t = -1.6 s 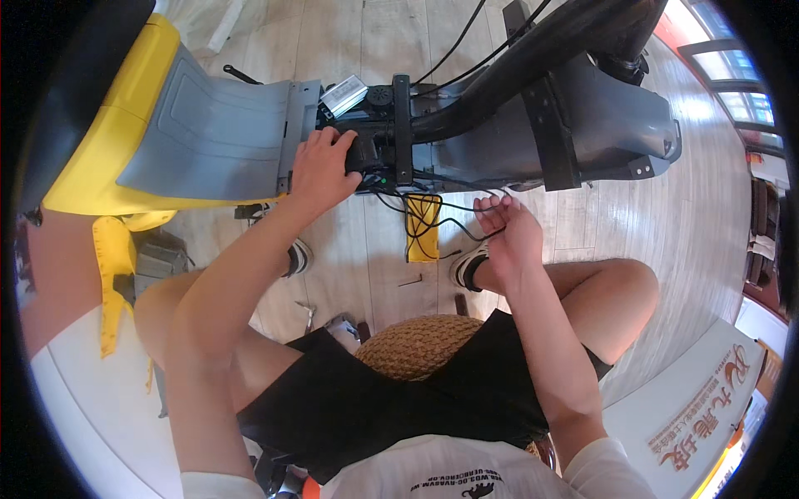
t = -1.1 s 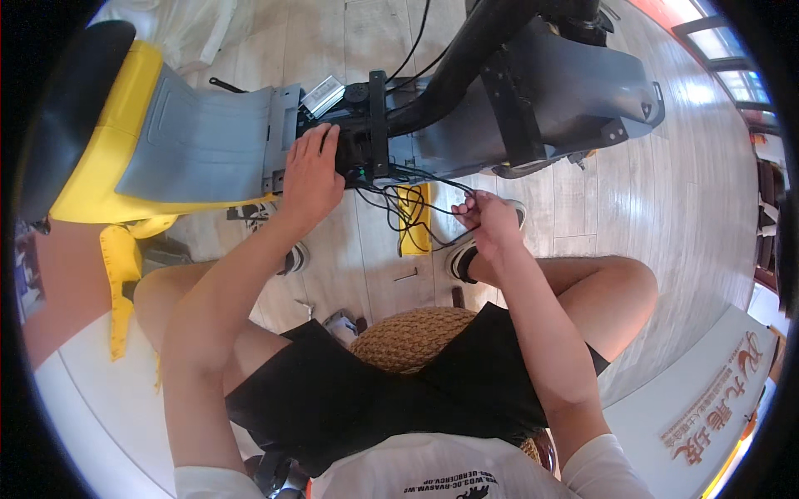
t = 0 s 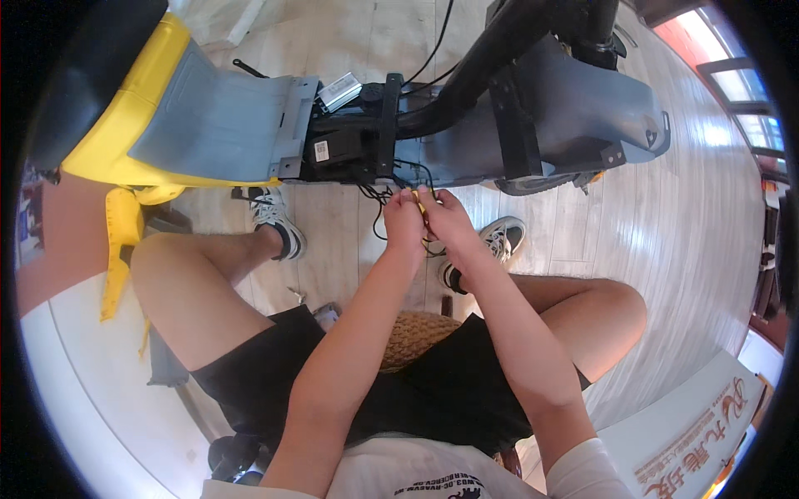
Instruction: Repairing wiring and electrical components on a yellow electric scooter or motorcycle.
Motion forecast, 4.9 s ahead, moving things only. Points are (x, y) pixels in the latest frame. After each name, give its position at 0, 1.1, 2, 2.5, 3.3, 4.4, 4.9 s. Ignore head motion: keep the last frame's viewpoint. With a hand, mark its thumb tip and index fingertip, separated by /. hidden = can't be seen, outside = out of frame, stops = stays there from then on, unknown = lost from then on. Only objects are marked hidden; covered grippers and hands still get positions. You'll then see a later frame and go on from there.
black electronic module with white label: (338, 148) (338, 148) (338, 148) (338, 148) (351, 149) (351, 104) (344, 123)
tangled black cables with connectors: (412, 200) (398, 199) (405, 201) (403, 203) stops
left hand: (410, 192)/(422, 195) (429, 213)/(437, 211) (369, 196)/(367, 177) (359, 199)/(355, 190) (347, 152)/(350, 134) (355, 124)/(336, 98) (352, 157)/(355, 154)
right hand: (422, 188)/(423, 202) (419, 185)/(428, 192) (460, 167)/(451, 184) (452, 173)/(448, 191) (430, 188)/(431, 202) (428, 194)/(430, 204) (439, 188)/(437, 208)

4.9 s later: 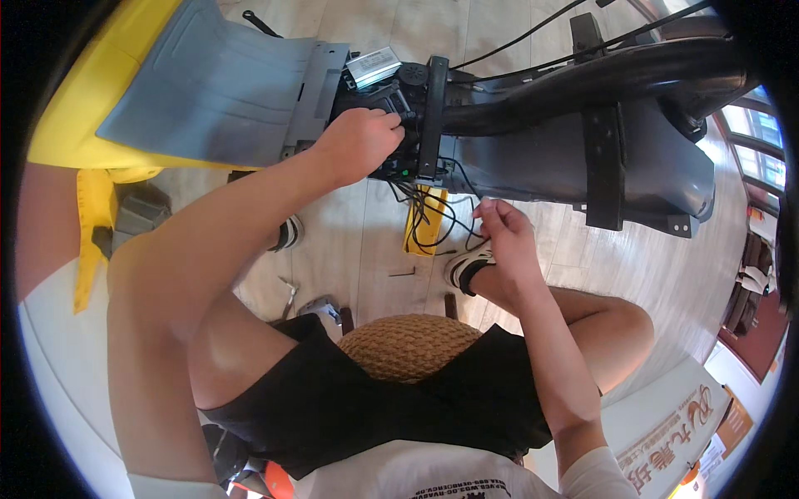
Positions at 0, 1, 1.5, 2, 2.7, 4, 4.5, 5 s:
tangled black cables with connectors: (437, 210) (439, 208) (438, 219) (433, 217) (425, 215) (412, 199) (429, 204) (435, 205)
left hand: (384, 147)/(387, 144) (400, 161)/(385, 156) (387, 145)/(363, 147) (371, 158)/(369, 155) (394, 141)/(385, 147) (384, 177)/(390, 194) (393, 179)/(403, 186) (396, 179)/(406, 192)
right hand: (485, 200)/(478, 219) (511, 199)/(494, 210) (511, 290)/(502, 308) (638, 372)/(623, 373) (477, 316)/(476, 312) (407, 198)/(394, 212) (404, 197)/(393, 198) (408, 213)/(398, 214)

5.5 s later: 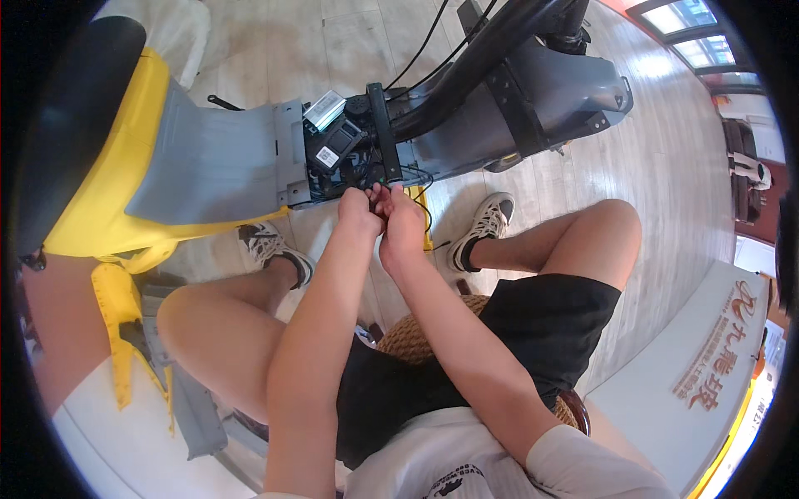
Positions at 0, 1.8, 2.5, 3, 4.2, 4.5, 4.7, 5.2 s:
tangled black cables with connectors: (409, 195) (421, 204) (398, 209) (392, 222) (396, 234) (408, 234) (413, 228) (399, 223)
short black lead with blue connector: hidden hidden (338, 192) (338, 192) (338, 192) (344, 183) (355, 174) (372, 181)
left hand: (364, 191)/(372, 186) (341, 158)/(352, 163) (283, 225)/(288, 224) (356, 203)/(361, 212) (410, 306)/(414, 301) (338, 189)/(331, 187) (344, 178)/(335, 190) (360, 172)/(356, 180)
right hand: (392, 184)/(375, 198) (408, 174)/(390, 195) (411, 172)/(419, 157) (423, 269)/(427, 274) (444, 199)/(433, 203) (466, 208)/(454, 189) (440, 223)/(422, 217) (405, 206)/(402, 203)

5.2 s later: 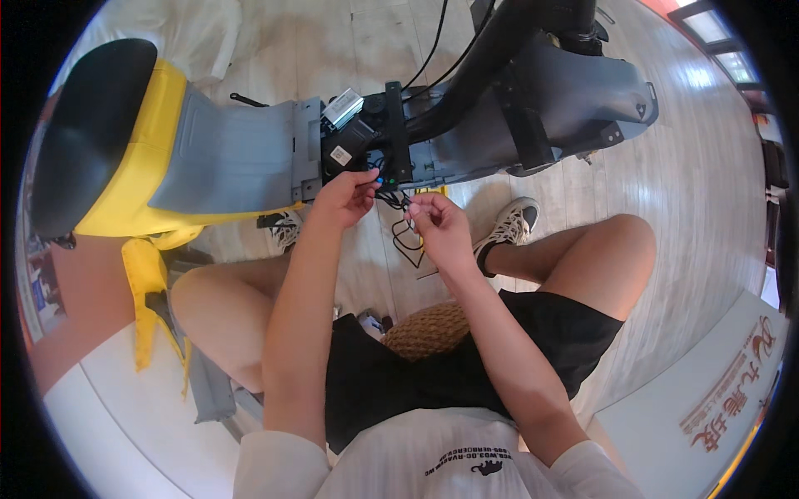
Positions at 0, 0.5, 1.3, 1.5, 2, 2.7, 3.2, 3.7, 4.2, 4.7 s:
tangled black cables with connectors: (404, 225) (387, 225) (391, 221) (391, 221) (391, 222) (394, 223) stops
short black lead with blue connector: (377, 182) (362, 190) (363, 179) (364, 178) (365, 179) (370, 181) (373, 181) stops
left hand: (373, 169)/(370, 177) (367, 176)/(376, 182) (370, 167)/(381, 175) (370, 166)/(380, 174) (372, 167)/(384, 174) (377, 170)/(386, 172) stops
right hand: (410, 208)/(408, 205) (391, 196)/(389, 190) (396, 193)/(396, 183) unknown

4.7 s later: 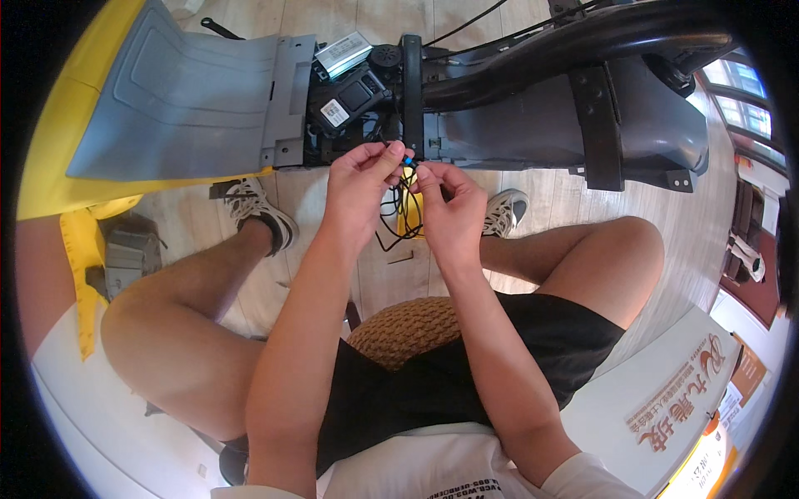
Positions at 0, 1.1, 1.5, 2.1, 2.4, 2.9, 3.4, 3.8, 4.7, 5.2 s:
tangled black cables with connectors: (403, 208) (402, 210) (401, 211) (386, 188) (384, 193) (395, 197) (389, 210) (406, 213) (412, 191) (403, 191)
short black lead with blue connector: (408, 161) (401, 165) (398, 167) (326, 168) (305, 177) (304, 193) (287, 177) hidden hidden hidden
left hand: (397, 146)/(399, 146) (389, 152)/(391, 152) (390, 156)/(393, 155) (324, 151)/(332, 149) (320, 191)/(314, 174) (293, 222)/(293, 221) (285, 194)/(284, 175) (344, 167)/(349, 152) (367, 152)/(368, 139) (366, 159)/(366, 148)
right hand: (421, 169)/(417, 174) (415, 175)/(412, 171) (414, 177)/(413, 170) (372, 230)/(387, 203) (414, 251)/(417, 250) (423, 248)/(426, 248) (434, 360)/(427, 349) (412, 307)/(405, 282) (422, 242)/(430, 237) (413, 252)/(419, 232)

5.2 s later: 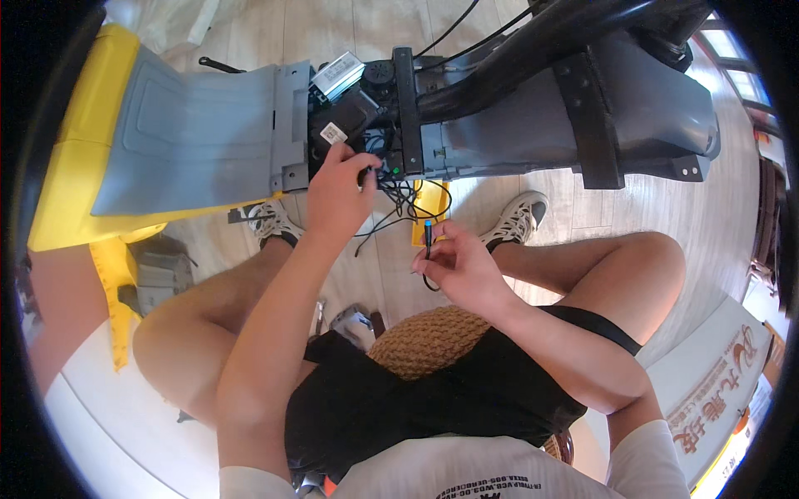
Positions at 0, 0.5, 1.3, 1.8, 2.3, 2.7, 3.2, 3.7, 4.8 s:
tangled black cables with connectors: (409, 205) (408, 204) (408, 205) (407, 205) (405, 204) (413, 207) (409, 219) (408, 237) (419, 207)
short black lead with green connector: (370, 170) (380, 185) (380, 187) (379, 187) hidden hidden hidden hidden hidden
left hand: (372, 176)/(371, 165) (383, 193)/(385, 180) (382, 194)/(386, 181) (380, 194)/(385, 181) (360, 255)/(353, 253) (367, 276)/(364, 271) (375, 252)/(369, 239) (381, 186)/(379, 163) (295, 257)/(300, 205)
right hand: (423, 264)/(428, 243) (422, 259)/(416, 250) (421, 254)/(416, 253) (422, 254)/(415, 254) (480, 238)/(478, 232) (464, 250)/(464, 250) (387, 276)/(369, 230) (425, 222)/(410, 210) (458, 256)/(464, 235)

